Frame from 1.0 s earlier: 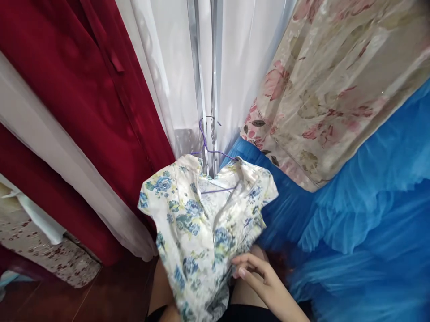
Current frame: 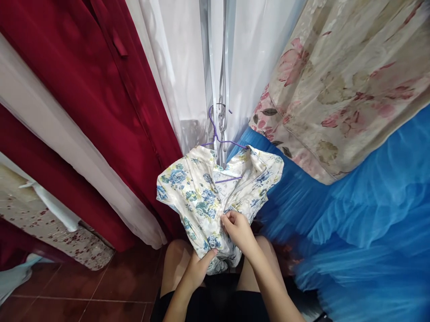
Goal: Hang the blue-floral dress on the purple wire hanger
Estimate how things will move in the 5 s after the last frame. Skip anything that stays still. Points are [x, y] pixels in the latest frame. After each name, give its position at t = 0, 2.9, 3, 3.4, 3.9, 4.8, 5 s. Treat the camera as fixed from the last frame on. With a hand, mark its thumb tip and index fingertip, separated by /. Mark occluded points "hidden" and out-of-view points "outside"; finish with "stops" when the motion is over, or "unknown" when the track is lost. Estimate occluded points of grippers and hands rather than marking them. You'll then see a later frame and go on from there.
blue-floral white dress: [214, 204] [245, 221] [248, 218] [243, 229] [258, 252] [225, 208] [216, 202]
left hand: [217, 248]/[216, 235] [238, 210]/[240, 213] [256, 219]/[258, 224] [245, 222]/[248, 223] [226, 244]/[223, 243] [174, 195]/[171, 197] [157, 168]/[161, 169]
right hand: [220, 214]/[225, 225] [258, 219]/[251, 232] [260, 220]/[248, 237] [237, 232]/[237, 231] [274, 222]/[270, 219] [247, 151]/[238, 148] [245, 153]/[240, 153]

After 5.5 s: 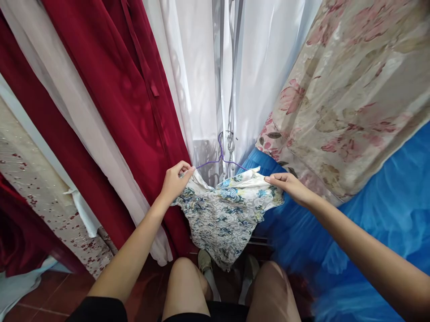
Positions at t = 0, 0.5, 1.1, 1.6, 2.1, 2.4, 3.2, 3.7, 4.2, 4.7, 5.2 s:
blue-floral white dress: [223, 215] [226, 228] [176, 256] [234, 217] [229, 219] [226, 217] [235, 202] [232, 204] [237, 215] [244, 222] [268, 242]
purple wire hanger: [222, 163] [193, 165] [186, 186] [236, 164] stops
left hand: [194, 167]/[192, 170] [186, 160]/[184, 173] [229, 166]/[231, 186] [178, 204]/[199, 197] [216, 235]/[213, 228] [217, 236]/[212, 230] [239, 250]/[235, 261] [235, 220]/[234, 218] [207, 160]/[209, 164] [197, 194]/[201, 198] [265, 230]/[261, 235]
right hand: [265, 177]/[272, 186] [229, 202]/[213, 181] [246, 202]/[242, 212] [287, 177]/[285, 183] [266, 225]/[263, 230] [225, 232]/[227, 247] [239, 207]/[235, 221] [242, 185]/[238, 195] [235, 195]/[236, 205] [242, 222]/[244, 233] [252, 243]/[248, 236]

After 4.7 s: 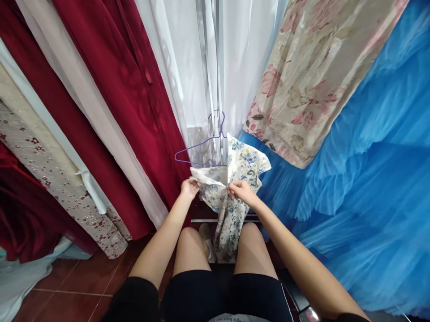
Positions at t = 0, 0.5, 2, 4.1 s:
blue-floral white dress: [232, 188] [246, 190] [212, 189] [226, 194]
left hand: [192, 171]/[195, 174] [242, 179]/[241, 185] [182, 170]/[183, 170] [187, 153]/[182, 162]
right hand: [229, 186]/[231, 194] [235, 193]/[232, 191] [238, 164]/[235, 161] [274, 147]/[253, 154]

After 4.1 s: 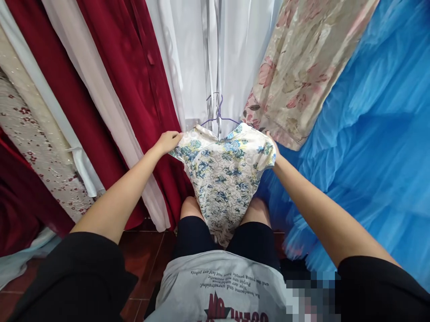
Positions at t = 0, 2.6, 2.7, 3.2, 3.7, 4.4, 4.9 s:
blue-floral white dress: [223, 174] [213, 175] [214, 173] [216, 175] [217, 172] [218, 175] [216, 170]
left hand: [184, 134]/[179, 143] [196, 186]/[207, 181] [199, 187]/[206, 183] [201, 191]/[197, 187] [222, 188]/[223, 189] [212, 153]/[214, 144] [188, 123]/[191, 126]
right hand: [270, 125]/[250, 135] [218, 182]/[221, 178] [219, 181]/[220, 177] [224, 183]/[226, 185] [223, 171]/[226, 172] [222, 133]/[222, 135] [217, 154]/[223, 155]

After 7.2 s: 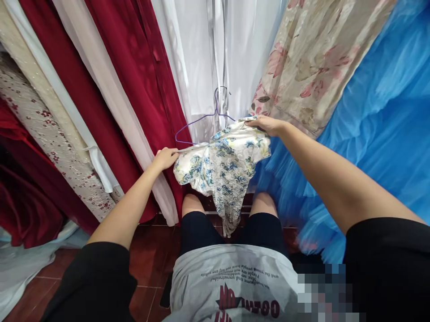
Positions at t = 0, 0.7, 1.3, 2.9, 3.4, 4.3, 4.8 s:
blue-floral white dress: [227, 165] [221, 162] [219, 164] [195, 159] [213, 175] [227, 176] [226, 169]
purple wire hanger: [212, 123] [218, 117] [220, 117] [180, 132] [192, 123] [224, 99] [224, 99]
left hand: [179, 154]/[179, 158] [186, 121]/[184, 128] [189, 124]/[188, 132] [185, 137]/[190, 139] unknown
right hand: [243, 127]/[244, 127] [265, 150]/[264, 153] [356, 318]/[340, 299] [210, 138]/[205, 150] [273, 141]/[270, 148] [275, 146]/[285, 143] [229, 168]/[233, 177]

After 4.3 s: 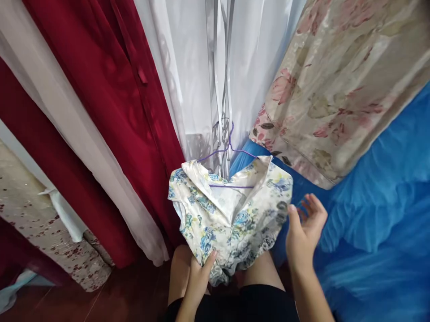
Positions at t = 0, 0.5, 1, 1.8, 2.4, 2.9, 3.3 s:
blue-floral white dress: [228, 219] [227, 213] [230, 215] [232, 200] [228, 201] [234, 204] [237, 213]
left hand: [214, 252]/[208, 240] [231, 245]/[229, 230] [211, 250]/[200, 241] [239, 238]/[240, 245] [241, 245]/[240, 253] [231, 216]/[231, 209] [239, 180]/[242, 180]
right hand: [293, 207]/[304, 199] [232, 218]/[238, 229] [245, 232]/[249, 246] [244, 211]/[245, 222] [237, 178]/[242, 191] [242, 175]/[245, 185] [241, 181]/[244, 190]

